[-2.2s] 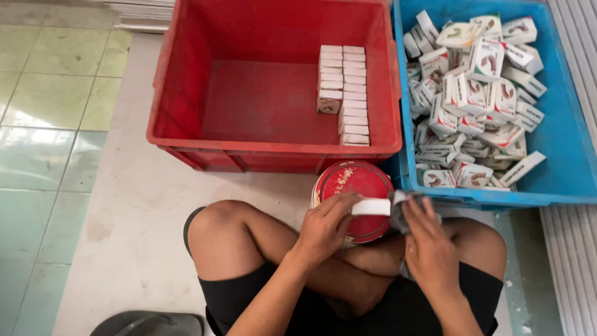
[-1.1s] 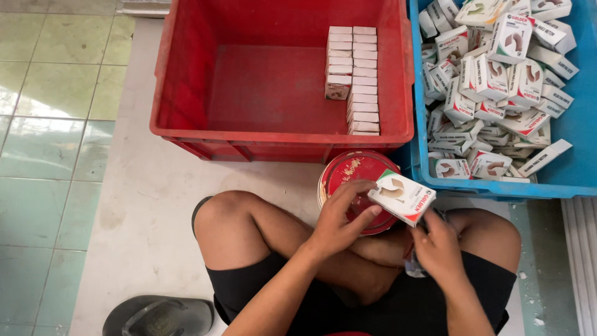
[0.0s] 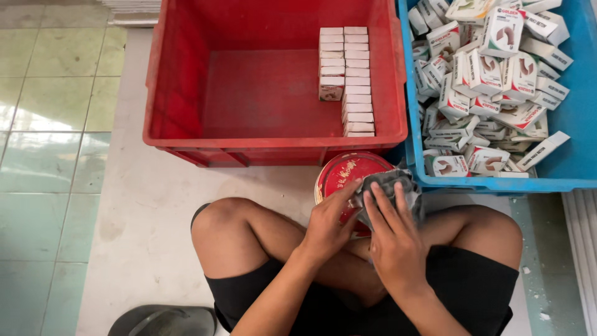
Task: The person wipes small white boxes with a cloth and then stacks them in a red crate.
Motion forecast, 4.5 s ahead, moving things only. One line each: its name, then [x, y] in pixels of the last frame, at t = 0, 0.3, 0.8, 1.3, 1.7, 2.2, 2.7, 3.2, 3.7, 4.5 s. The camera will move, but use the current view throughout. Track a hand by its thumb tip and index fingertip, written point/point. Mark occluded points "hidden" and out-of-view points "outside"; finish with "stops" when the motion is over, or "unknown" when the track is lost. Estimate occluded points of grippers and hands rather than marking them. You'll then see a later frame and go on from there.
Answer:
small white box: [359, 198] [378, 195] [376, 190] [373, 182] [369, 179] [370, 180] [349, 89] [331, 82] [336, 85] [332, 92]
grey patterned cloth: [392, 194] [410, 177] [467, 244] [447, 239] stops
left hand: [357, 211]/[358, 182] [365, 210]/[367, 188] [359, 207]/[371, 204] [366, 212]/[360, 199] [353, 200]/[348, 167] [358, 198]/[351, 166] [336, 100]/[343, 68] [324, 96]/[327, 84] [322, 112]/[335, 89] [364, 195]/[360, 170]
right hand: [383, 225]/[366, 194] [408, 208]/[396, 176] [422, 255]/[404, 229] [389, 191]/[394, 159] [378, 194]/[391, 160] [378, 193]/[390, 162] [358, 111]/[360, 62] [335, 114]/[336, 81] [342, 125]/[340, 95] [355, 142]/[353, 120]

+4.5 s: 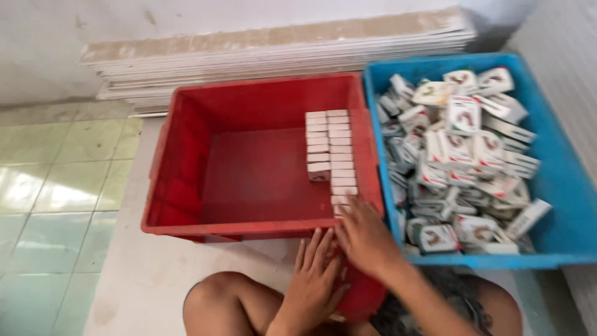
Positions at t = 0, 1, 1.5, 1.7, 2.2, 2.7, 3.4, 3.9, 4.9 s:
small white box: [489, 150] [489, 150] [489, 150] [489, 150] [492, 161] [427, 234] [346, 278] [351, 278] [344, 283]
grey patterned cloth: [448, 301] [448, 301] [448, 301] [448, 301] [448, 301] [448, 301] [448, 301] [449, 324] [392, 292]
left hand: [347, 281]/[342, 256] [392, 333]/[398, 284] [501, 238]/[508, 190] [472, 196]/[504, 151] [479, 184]/[499, 151] [438, 265]/[406, 222] [338, 314]/[336, 266] [349, 319]/[348, 269] [345, 318]/[335, 254]
right hand: [337, 225]/[335, 204] [387, 307]/[389, 269] [466, 234]/[487, 193] [471, 201]/[497, 165] [475, 201]/[495, 168] [426, 260]/[437, 226] [364, 284]/[347, 254] outside/[380, 309] [365, 282]/[352, 255]

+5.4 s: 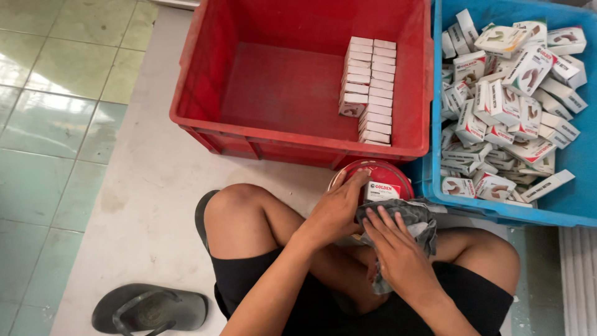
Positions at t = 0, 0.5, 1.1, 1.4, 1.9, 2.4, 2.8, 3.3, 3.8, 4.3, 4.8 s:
small white box: [382, 198] [376, 201] [381, 204] [379, 204] [376, 198] [375, 207] [377, 198] [369, 200] [367, 198] [377, 206] [384, 198]
grey patterned cloth: [399, 227] [395, 212] [402, 232] [398, 219] [405, 226] [397, 220] [397, 226] [394, 217] [397, 214] [415, 236] [406, 242]
left hand: [363, 230]/[368, 174] [370, 230]/[370, 179] [381, 234]/[379, 176] [378, 234]/[379, 177] [377, 227]/[378, 174] [372, 236]/[382, 177] [366, 230]/[368, 171] [366, 229]/[360, 174] [373, 205]/[365, 172] [368, 236]/[374, 179] [367, 224]/[384, 182]
right hand: [376, 241]/[359, 222] [395, 178]/[389, 159] [400, 248]/[389, 220] [395, 202]/[389, 171] [391, 238]/[383, 215] [399, 181]/[393, 165] [378, 242]/[364, 219] [379, 198]/[373, 179] [379, 191]/[370, 174] [420, 214]/[415, 195] [407, 183]/[400, 174]

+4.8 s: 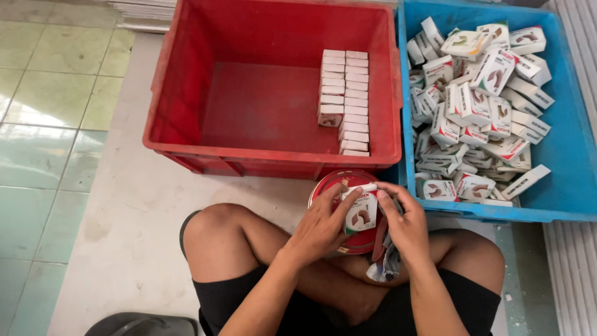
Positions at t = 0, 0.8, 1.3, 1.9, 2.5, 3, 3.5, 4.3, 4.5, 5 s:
small white box: [360, 208] [361, 206] [346, 190] [361, 206] [359, 204] [359, 213] [352, 216] [361, 204] [359, 205] [362, 210]
grey patterned cloth: [387, 250] [378, 246] [385, 227] [386, 215] [386, 203] [411, 210] [401, 217] [402, 236] [393, 209] [401, 204]
left hand: [348, 234]/[358, 192] [352, 217]/[363, 197] [339, 212]/[340, 177] [345, 220]/[354, 195] [340, 217]/[351, 196] [328, 226]/[355, 210] [321, 234]/[345, 200] [337, 211]/[347, 187] [334, 214]/[347, 190] [337, 218]/[351, 198]
right hand: [380, 191]/[373, 183] [380, 193]/[383, 192] [369, 246]/[396, 213] [387, 251]/[380, 211] [394, 237]/[383, 195] [414, 244]/[399, 205] [379, 250]/[371, 217] [418, 247]/[414, 202] [393, 251]/[394, 204] [389, 245]/[380, 202]

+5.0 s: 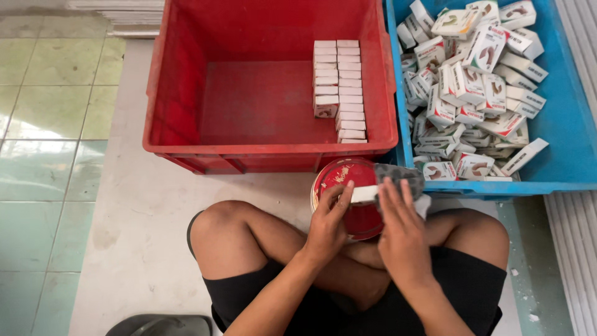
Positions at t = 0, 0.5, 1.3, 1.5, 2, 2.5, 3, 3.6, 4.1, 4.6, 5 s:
small white box: [364, 195] [364, 195] [364, 196] [362, 195] [361, 187] [363, 186] [369, 194] [374, 200] [373, 201] [376, 195] [373, 195]
grey patterned cloth: [401, 187] [383, 195] [443, 254] stops
left hand: [339, 206]/[352, 184] [353, 216]/[351, 196] [341, 203]/[352, 201] [340, 200]/[348, 200] [352, 198]/[347, 172] [351, 198]/[348, 173] [359, 206]/[362, 192] [364, 205]/[364, 199] [365, 197]/[363, 199] [372, 200]/[370, 191] [368, 200]/[369, 189]
right hand: [393, 228]/[380, 186] [357, 228]/[348, 196] [406, 213]/[399, 196] [375, 200]/[375, 179] [365, 200]/[377, 168] [371, 200]/[384, 166] [371, 201]/[379, 180] [371, 212]/[380, 180] [369, 209]/[384, 209] [370, 204]/[379, 202] [368, 202]/[383, 204]

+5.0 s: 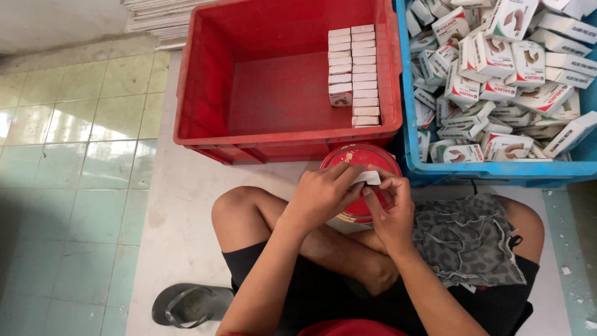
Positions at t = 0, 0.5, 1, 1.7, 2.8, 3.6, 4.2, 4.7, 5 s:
small white box: [367, 179] [362, 179] [362, 184] [360, 186] [354, 181] [366, 185] stops
clear bag of small white parts: hidden hidden hidden [360, 185] [356, 182] [372, 162] [372, 161] [374, 161] [370, 166]
left hand: [360, 184]/[360, 173] [355, 192]/[358, 174] [349, 173]/[345, 168] [336, 186]/[356, 174] [357, 194]/[358, 164] [359, 185]/[358, 158] stops
right hand: [364, 187]/[379, 188] [367, 185]/[376, 179] [365, 190]/[378, 178] [392, 181]/[386, 176] [364, 185]/[372, 182] [385, 141]/[382, 146] [385, 140]/[382, 144] [390, 141]/[387, 145] [385, 153]/[383, 152]

